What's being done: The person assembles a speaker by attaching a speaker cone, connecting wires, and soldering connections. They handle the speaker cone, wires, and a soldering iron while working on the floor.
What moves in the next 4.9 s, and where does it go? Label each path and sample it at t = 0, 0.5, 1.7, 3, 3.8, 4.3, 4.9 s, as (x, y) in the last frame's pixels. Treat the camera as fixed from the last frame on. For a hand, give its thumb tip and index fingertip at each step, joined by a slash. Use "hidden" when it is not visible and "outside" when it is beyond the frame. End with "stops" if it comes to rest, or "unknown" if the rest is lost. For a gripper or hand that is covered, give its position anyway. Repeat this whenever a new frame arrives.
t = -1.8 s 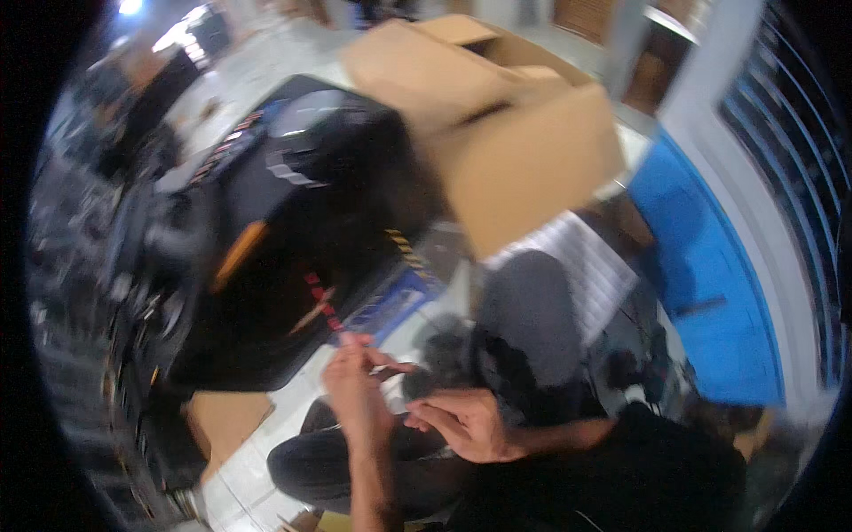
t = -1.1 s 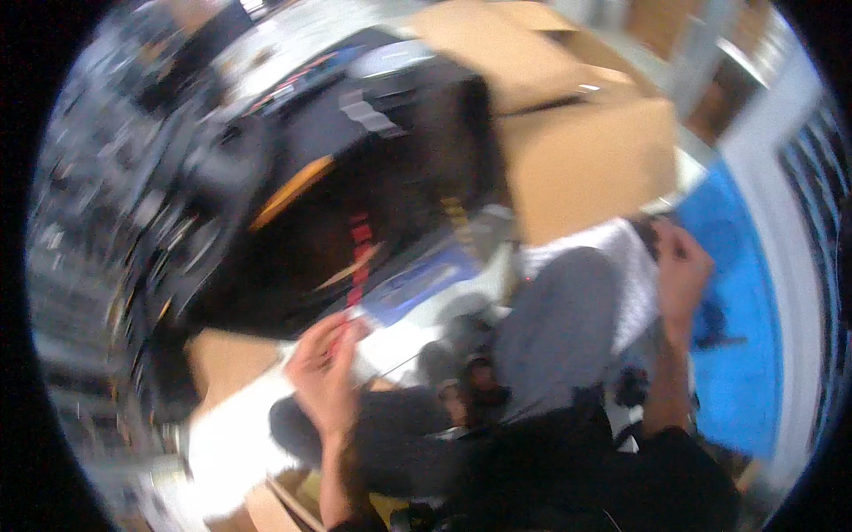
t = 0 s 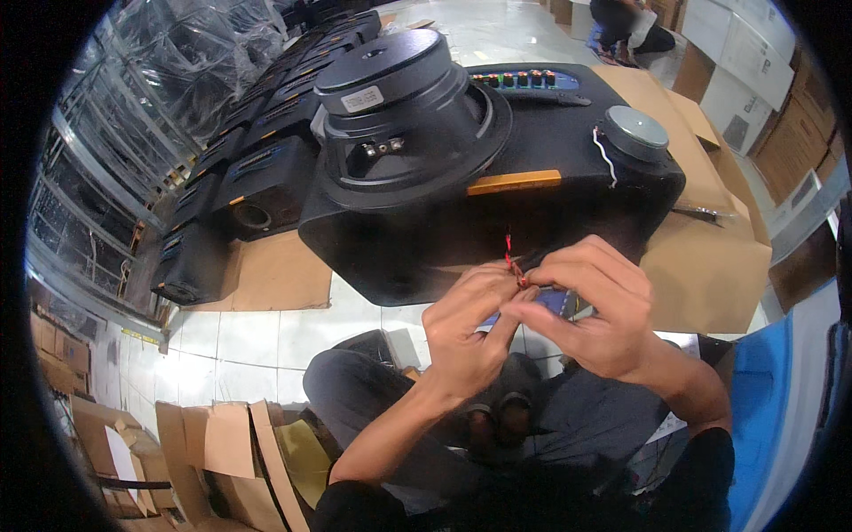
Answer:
red and black twisted wire: (515, 270) (521, 266) (510, 279) (520, 285) (519, 276) (538, 278) (509, 272)
left hand: (525, 294)/(528, 282) (521, 293)/(526, 287) (502, 288)/(502, 285) (522, 301)/(524, 290) (522, 292)/(525, 280) (526, 297)/(528, 282) (514, 289)/(514, 268)
right hand: (522, 305)/(537, 282) (536, 286)/(534, 280) (554, 300)/(553, 282) (546, 278)/(536, 286) (549, 273)/(552, 249) (518, 301)/(528, 297) (542, 273)/(522, 248)

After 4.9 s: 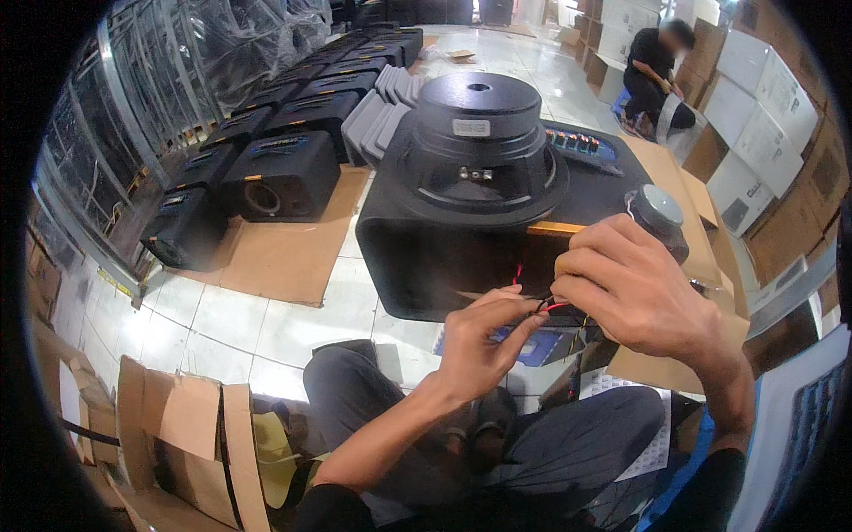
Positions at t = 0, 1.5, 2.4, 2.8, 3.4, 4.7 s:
red and black twisted wire: (543, 305) hidden (523, 274) (500, 221) (499, 228) (515, 217)
left hand: (537, 321)/(542, 303) (499, 135)/(462, 47) (512, 99)/(455, 57) (490, 199)/(490, 189) (480, 186)/(472, 187) (507, 199)/(498, 191)
right hand: (577, 308)/(568, 285) (545, 323)/(542, 311) (533, 256)/(527, 245) (515, 179)/(512, 172) (570, 221)/(569, 208) (529, 176)/(523, 161)

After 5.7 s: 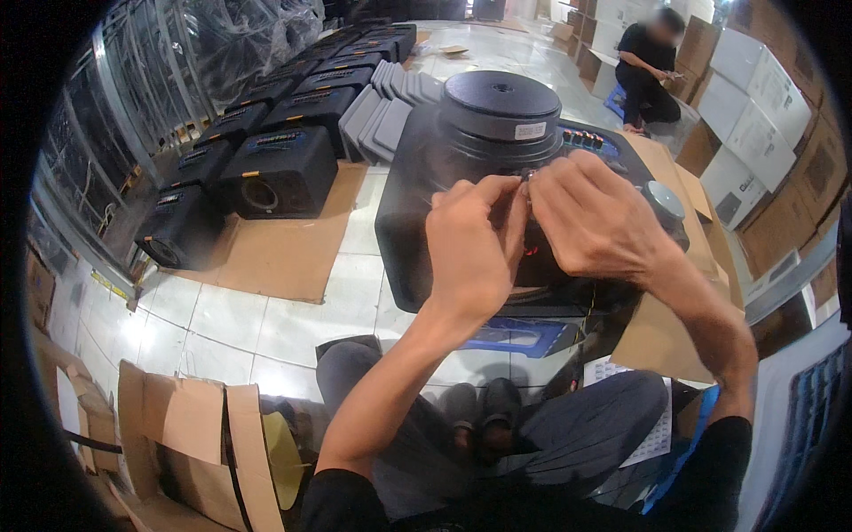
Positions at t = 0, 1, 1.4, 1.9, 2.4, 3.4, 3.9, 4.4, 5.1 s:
red and black twisted wire: (528, 245) (539, 189) (538, 194) (538, 195) (537, 198) (541, 200) (545, 189) (540, 193) (540, 222)
left hand: (525, 196)/(517, 186) (524, 199)/(515, 185) (526, 198)/(516, 185) (525, 197)/(518, 184) (527, 199)/(519, 185) (529, 201)/(516, 190) (539, 201)/(511, 166) (535, 203)/(530, 189) (534, 209)/(534, 192)
right hand: (555, 213)/(550, 185) (559, 149)/(565, 143) (554, 175)/(557, 165) (558, 162)/(569, 166) (562, 175)/(562, 166) (580, 178)/(563, 162) (582, 171)/(573, 161) (570, 165)/(558, 156) (551, 174)/(549, 187)

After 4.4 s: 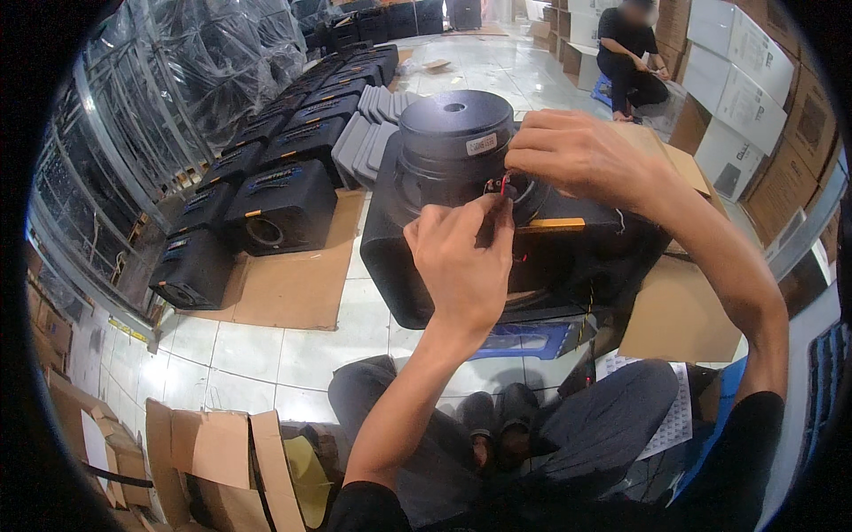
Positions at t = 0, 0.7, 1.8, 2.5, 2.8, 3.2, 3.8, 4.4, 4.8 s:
red and black twisted wire: (509, 202) (513, 231) (509, 199) stops
right hand: (536, 170)/(521, 163) (517, 182)/(518, 195) (544, 180)/(519, 170) (519, 186)/(525, 175) (515, 175)/(523, 177) (514, 168)/(518, 183) (539, 189)/(524, 173) (539, 190)/(530, 174) (528, 193)/(523, 175)

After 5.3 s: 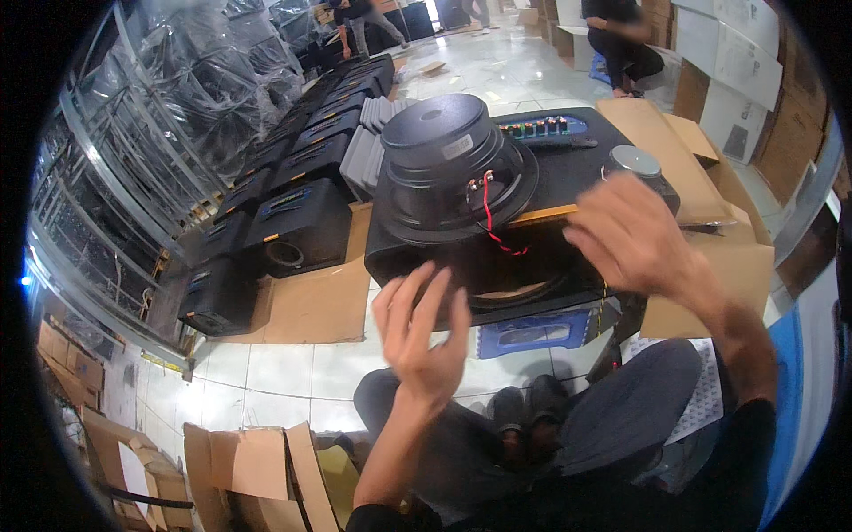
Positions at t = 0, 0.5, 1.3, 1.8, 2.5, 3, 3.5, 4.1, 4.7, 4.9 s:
left hand: (448, 299)/(440, 276) (424, 243)/(421, 228) (451, 179)/(443, 165) (447, 180)/(439, 167) (355, 350)/(352, 344) (373, 453)/(370, 449) (437, 445)/(434, 442) (395, 394)/(389, 398) (375, 399)/(371, 402) (355, 396)/(349, 401)
right hand: (574, 240)/(585, 226) (496, 205)/(514, 187) (496, 184)/(498, 177) (494, 187)/(496, 174) (609, 297)/(607, 282) (641, 329)/(643, 320) (642, 336)/(645, 320) (627, 353)/(634, 341) stops

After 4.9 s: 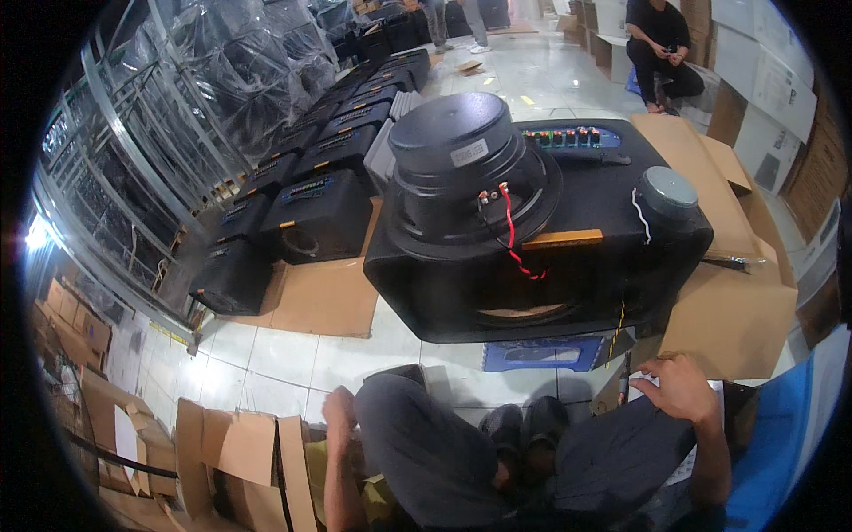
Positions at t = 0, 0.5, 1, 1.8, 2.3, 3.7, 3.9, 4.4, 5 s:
bundle of silver solder wire: hidden (431, 375) (529, 394) (526, 403) (530, 408) (439, 391) (426, 380) (421, 368) (422, 383)
left hand: (353, 393)/(346, 397) (413, 394)/(404, 391) (499, 407)/(502, 395) (496, 406)/(496, 403) (492, 413)/(491, 411) (444, 395)/(444, 404) (426, 382)/(430, 383) (428, 373)/(421, 369) (436, 380)/(430, 378)
right hand: (635, 385)/(643, 371) (584, 395)/(581, 374) (545, 401)/(533, 383) (553, 411)/(542, 395) (559, 382)/(558, 372) (679, 353)/(674, 358) (715, 407)/(710, 412) (710, 487)/(707, 490) (623, 489)/(628, 479)

